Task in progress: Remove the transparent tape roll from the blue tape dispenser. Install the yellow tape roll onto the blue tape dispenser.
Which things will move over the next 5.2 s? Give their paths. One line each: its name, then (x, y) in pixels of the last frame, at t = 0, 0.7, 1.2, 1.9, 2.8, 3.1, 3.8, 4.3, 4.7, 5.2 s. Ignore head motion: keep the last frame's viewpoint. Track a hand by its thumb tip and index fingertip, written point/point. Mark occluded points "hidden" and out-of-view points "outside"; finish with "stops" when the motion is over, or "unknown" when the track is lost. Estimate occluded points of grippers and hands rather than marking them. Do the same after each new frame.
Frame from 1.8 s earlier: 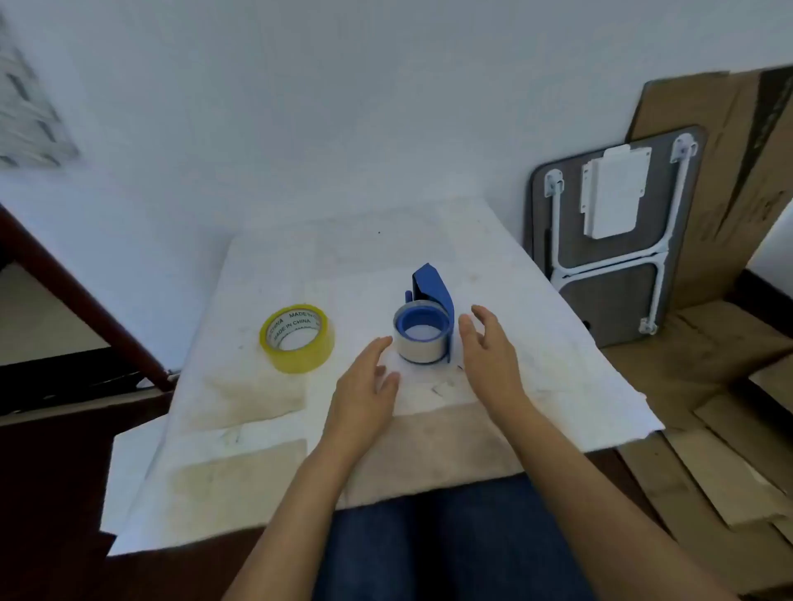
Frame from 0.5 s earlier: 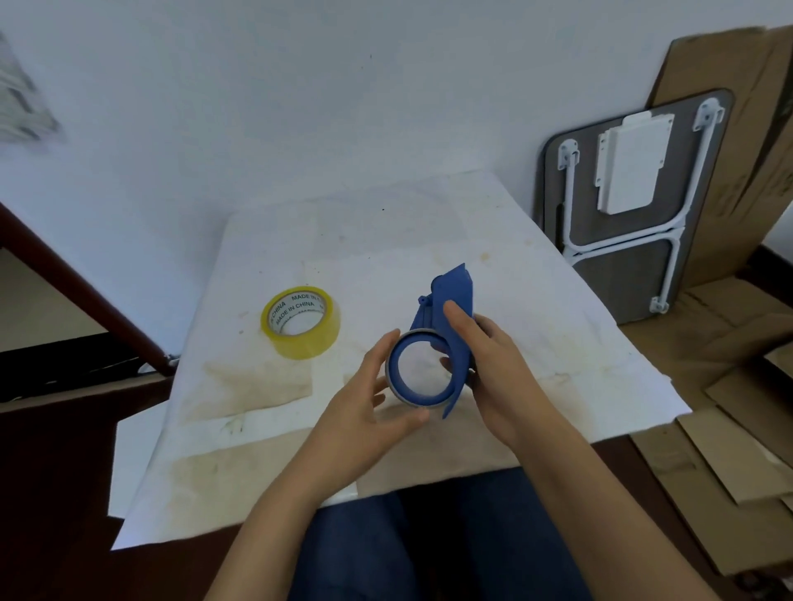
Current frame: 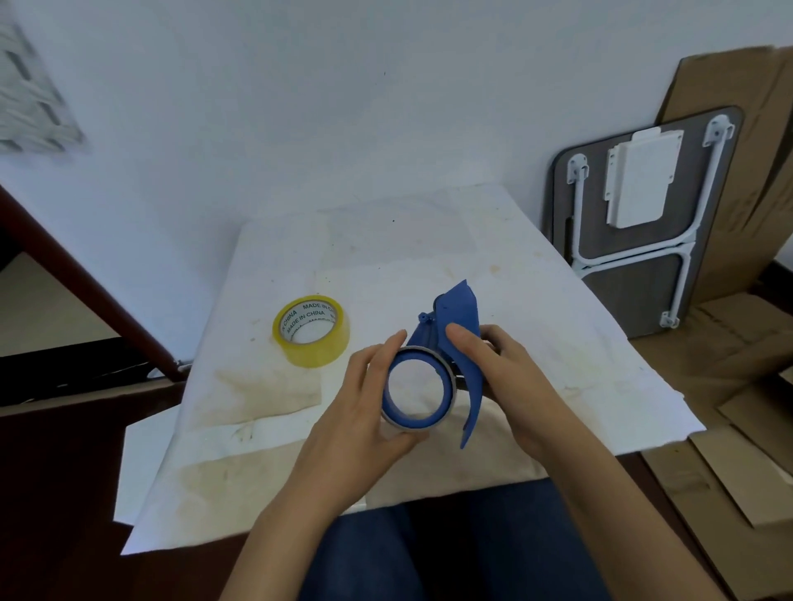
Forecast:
blue tape dispenser: (446, 353) (445, 361) (451, 364) (494, 293) (435, 341) (434, 358) (474, 345) (469, 350) (485, 349) (482, 342)
transparent tape roll: (416, 389) (403, 375) (408, 385) (393, 260) (389, 274) stops
yellow tape roll: (311, 330) (311, 330) (311, 330) (311, 330) (311, 327) (307, 328) (362, 386) (374, 392) (376, 374) (356, 354)
left hand: (429, 427)/(401, 330) (424, 412)/(380, 327) (429, 424)/(395, 338) (402, 288)/(379, 238) (333, 354)/(280, 295) (344, 332)/(274, 291) (371, 433)/(342, 339) (369, 395)/(363, 345) (400, 391)/(373, 347) (326, 353)/(359, 353)
right hand: (447, 330)/(447, 338) (453, 343)/(449, 332) (450, 354)/(452, 337) (505, 267)/(508, 264) (443, 316)/(442, 306) (444, 331)/(444, 322) (485, 323)/(503, 317) (478, 331)/(500, 321) (495, 329)/(516, 321) (493, 324)/(511, 316)

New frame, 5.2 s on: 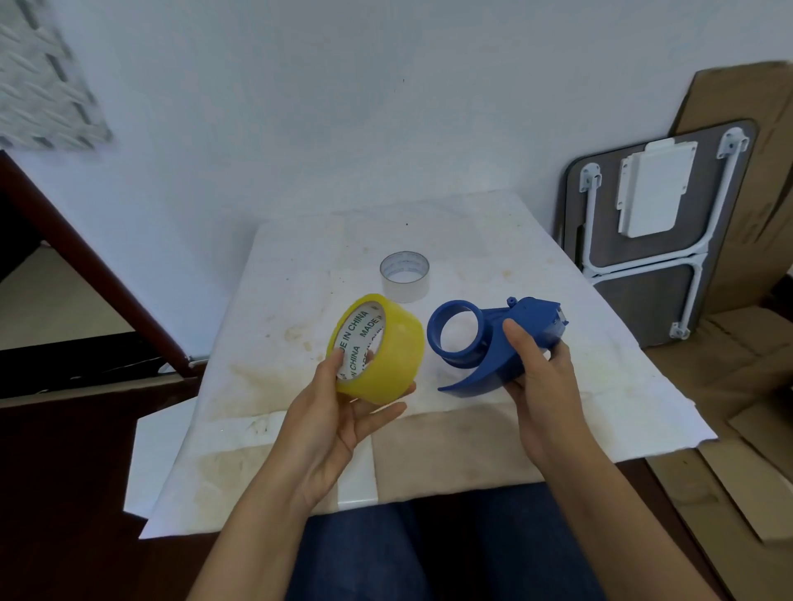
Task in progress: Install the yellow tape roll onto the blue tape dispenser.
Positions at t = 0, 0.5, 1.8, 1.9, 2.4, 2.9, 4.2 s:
blue tape dispenser: (496, 343) (489, 342) (458, 353) (462, 354) (463, 369) (480, 367) (430, 326)
yellow tape roll: (375, 349) (365, 349) (402, 365) (408, 366) (416, 391) (441, 404) (417, 379)
left hand: (344, 349)/(375, 350) (368, 377)/(388, 372) (369, 357)/(369, 342) (370, 354)/(381, 348) (384, 360)/(394, 352) (412, 380)/(422, 376) (446, 380)/(429, 357)
right hand: (507, 326)/(524, 319) (499, 324)/(517, 315) (466, 350)/(468, 321) (472, 348)/(470, 321) (469, 357)/(464, 333) (496, 347)/(466, 329) (430, 351)/(431, 343)

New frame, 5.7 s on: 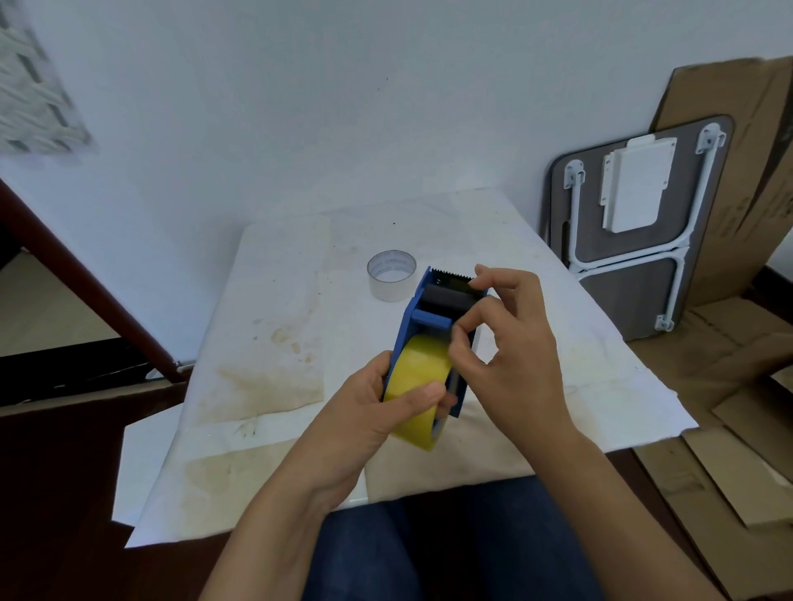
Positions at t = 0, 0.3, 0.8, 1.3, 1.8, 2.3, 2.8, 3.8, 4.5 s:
blue tape dispenser: (434, 332) (435, 336) (438, 348) (442, 356) (446, 372) (444, 369) (442, 366) (434, 367) (419, 372)
yellow tape roll: (419, 389) (419, 398) (424, 408) (427, 413) (440, 436) (432, 432) (427, 422) (417, 415) (397, 427)
left hand: (442, 387)/(435, 369) (442, 392)/(438, 379) (447, 423)/(438, 383) (445, 388)/(428, 379) (465, 417)/(447, 356) (459, 403)/(450, 351) (453, 424)/(436, 337) (467, 395)/(427, 323) (436, 384)/(412, 331)
right hand: (461, 328)/(467, 333) (460, 332)/(467, 338) (472, 316)/(467, 319) (479, 314)/(475, 316) (481, 307)/(477, 315) (464, 314)/(469, 319) (467, 298)/(477, 310) (480, 282)/(479, 295) (450, 320)/(439, 319)

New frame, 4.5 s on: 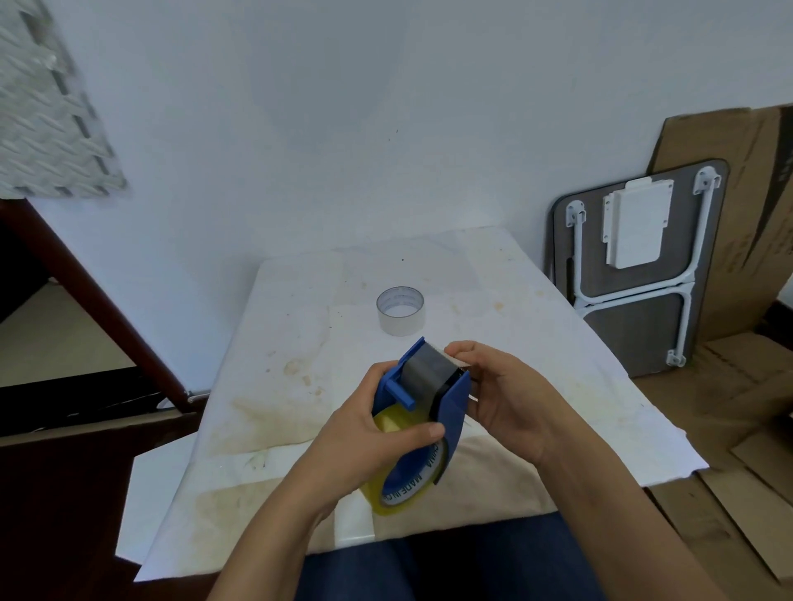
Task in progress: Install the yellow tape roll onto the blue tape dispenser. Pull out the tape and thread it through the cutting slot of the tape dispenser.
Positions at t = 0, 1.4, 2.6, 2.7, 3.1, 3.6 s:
blue tape dispenser: (425, 406) (433, 381) (461, 362) (468, 357) (476, 335) (474, 301)
yellow tape roll: (404, 461) hidden hidden hidden hidden (533, 311)
left hand: (442, 419)/(418, 367) (409, 350)/(397, 311) (423, 322)/(425, 324) (434, 324)/(437, 327) (433, 351)/(444, 317) (444, 332)/(452, 311)
right hand: (455, 356)/(444, 356) (433, 376)/(421, 367) (453, 363)/(472, 357) (461, 357)/(479, 352) (472, 340)/(493, 334) (471, 315)/(484, 307)

